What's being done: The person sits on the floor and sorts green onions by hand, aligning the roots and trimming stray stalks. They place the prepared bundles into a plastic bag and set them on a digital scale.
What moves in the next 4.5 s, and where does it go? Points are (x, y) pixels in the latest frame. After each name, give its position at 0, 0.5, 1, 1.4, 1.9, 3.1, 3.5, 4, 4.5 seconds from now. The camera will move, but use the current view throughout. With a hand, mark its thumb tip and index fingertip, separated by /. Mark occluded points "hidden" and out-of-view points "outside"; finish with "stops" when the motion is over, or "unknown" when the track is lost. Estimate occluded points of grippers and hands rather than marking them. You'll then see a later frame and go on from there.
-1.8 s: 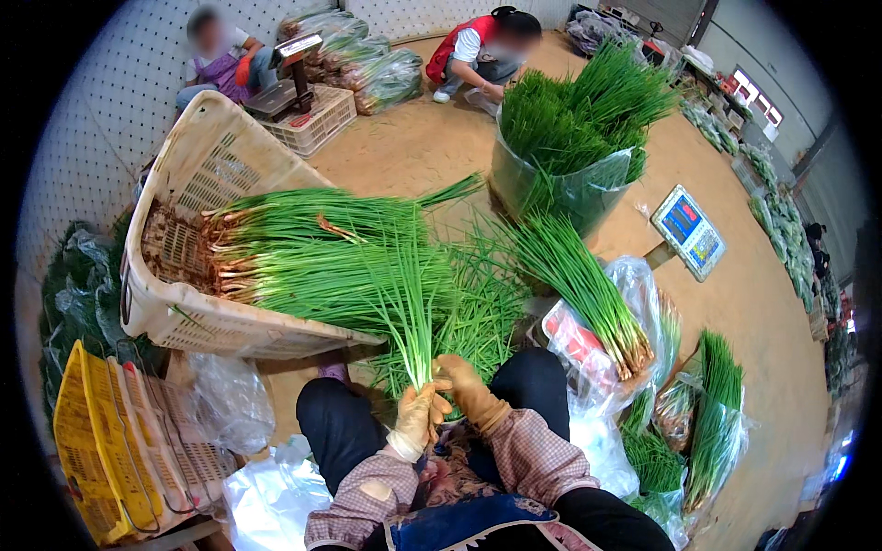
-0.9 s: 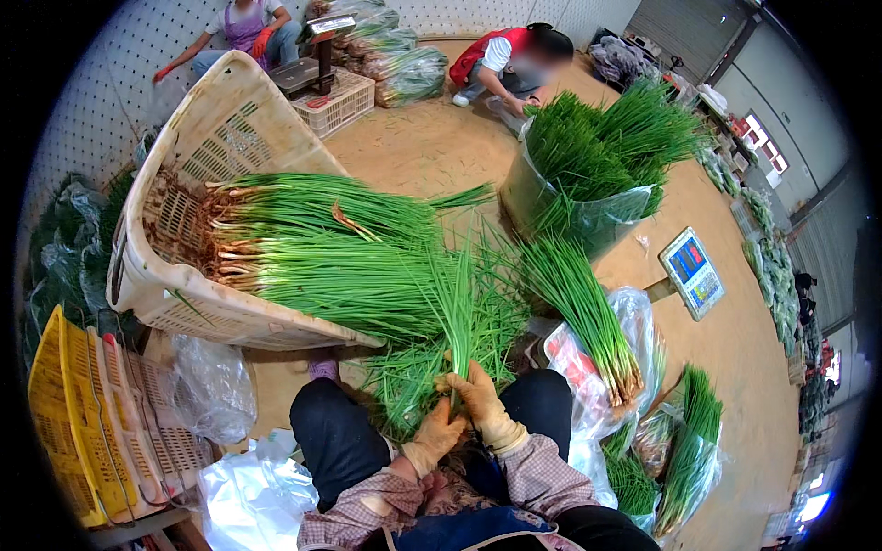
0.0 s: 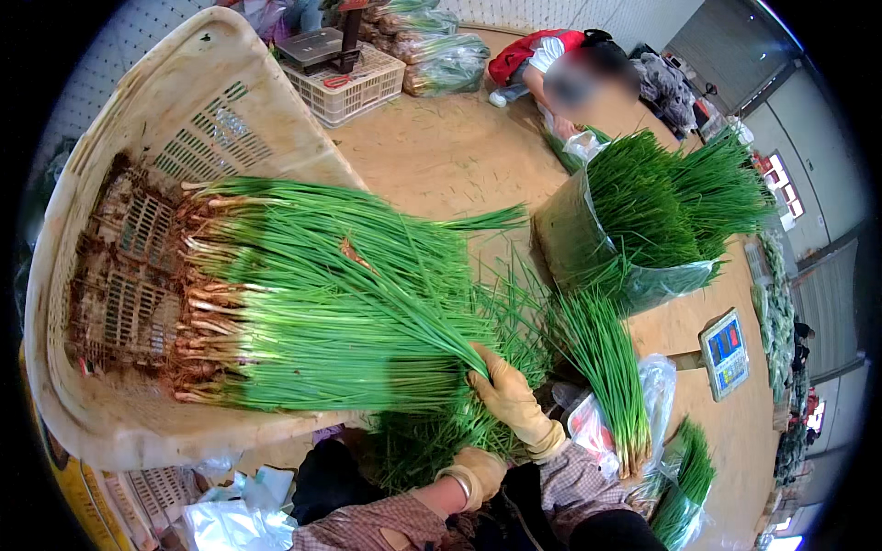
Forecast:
small bunch of green onions: (420, 320) (529, 308) (613, 386) hidden hidden hidden hidden hidden hidden
large bunch of green onions: hidden hidden hidden hidden hidden hidden (328, 305) (327, 312) (329, 280)
clear plastic bag: (634, 413) (634, 413) (634, 413) (614, 420) (634, 438) (648, 447) stops
left hand: (490, 482)/(490, 470) (484, 480)/(478, 461) (423, 475)/(421, 451) (421, 501)/(417, 479) (409, 505)/(410, 490) (463, 490)/(464, 481) (461, 475)/(459, 462) (464, 476)/(458, 462) (478, 470)/(468, 454)
right hand: (475, 376)/(475, 347) (560, 358)/(572, 327) (627, 410)/(642, 401) (637, 461)/(646, 466) (673, 471)/(666, 472) (320, 391)/(310, 322) (216, 335)/(226, 256) (215, 335)/(226, 312) (241, 261)/(244, 225)

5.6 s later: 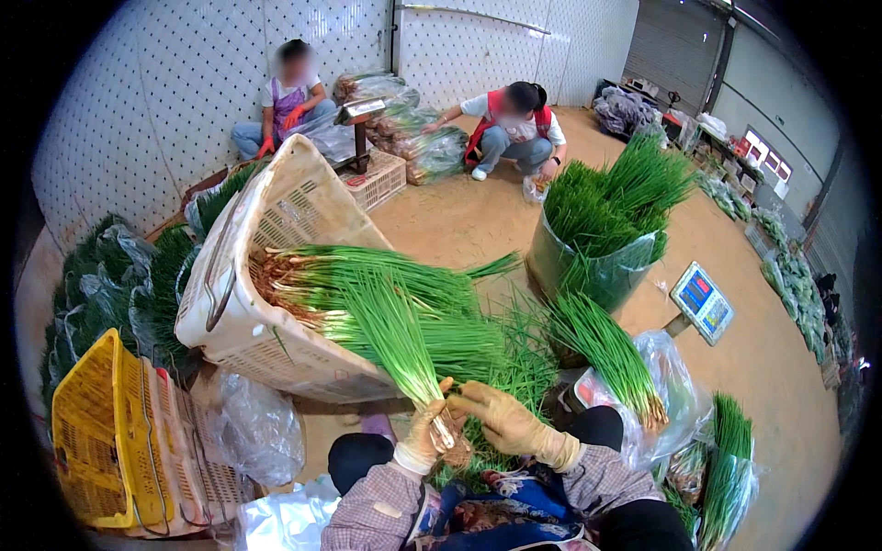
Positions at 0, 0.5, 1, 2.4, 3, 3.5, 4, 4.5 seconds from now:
large bunch of green onions: (404, 351) (414, 382) (430, 396) (420, 385) (424, 384) (446, 388) stops
left hand: (440, 402)/(450, 384) (456, 439)/(462, 424) (449, 447)/(481, 449) (457, 444)/(461, 438) (458, 445)/(470, 438) (452, 443)/(468, 443) (452, 434)/(470, 433) (466, 444)/(468, 443)
right hand: (485, 427)/(455, 398) (485, 443)/(480, 419) (473, 427)/(462, 431) (466, 424)/(468, 431) (494, 401)/(480, 413) (475, 420)/(464, 424) (484, 417)/(477, 423) (479, 419)/(484, 414)

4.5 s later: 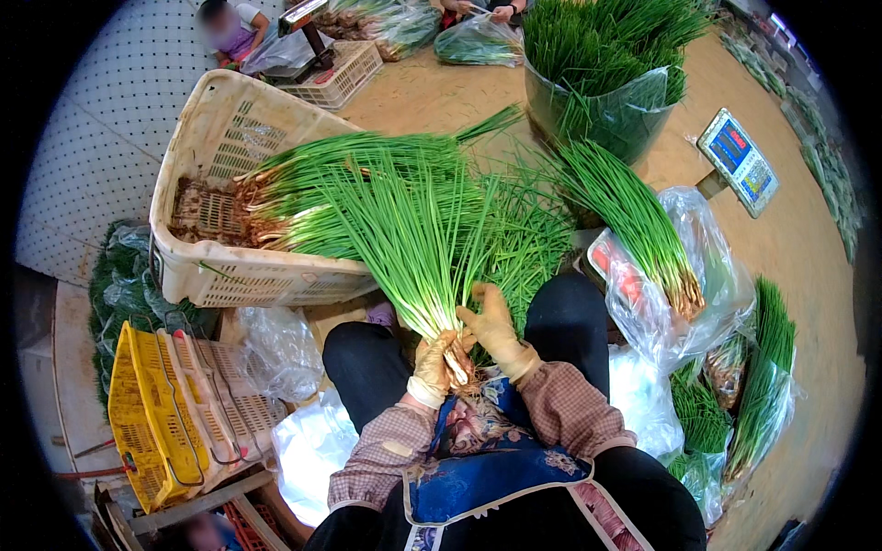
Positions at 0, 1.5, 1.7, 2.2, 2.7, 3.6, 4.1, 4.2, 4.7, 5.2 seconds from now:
large bunch of green onions: (416, 264) (417, 265) (416, 266) (415, 264) (417, 263) (417, 263) (403, 254) (397, 255) (403, 271) (391, 269)
left hand: (451, 331)/(454, 331) (445, 325)/(463, 330) (456, 330)/(457, 326) (458, 331)/(454, 326) (456, 330)/(452, 323) (438, 329)/(453, 324) (429, 319)/(449, 298) (425, 332)/(445, 299) (410, 319)/(447, 304) (415, 321)/(451, 312)
right hand: (461, 301)/(470, 294) (457, 305)/(460, 306) (453, 297)/(463, 278) (444, 298)/(454, 295) (453, 294)/(456, 301) (457, 306)/(451, 312) (440, 334)/(436, 297) (439, 336)/(432, 301) (451, 293)/(447, 271) (423, 290)/(435, 293)

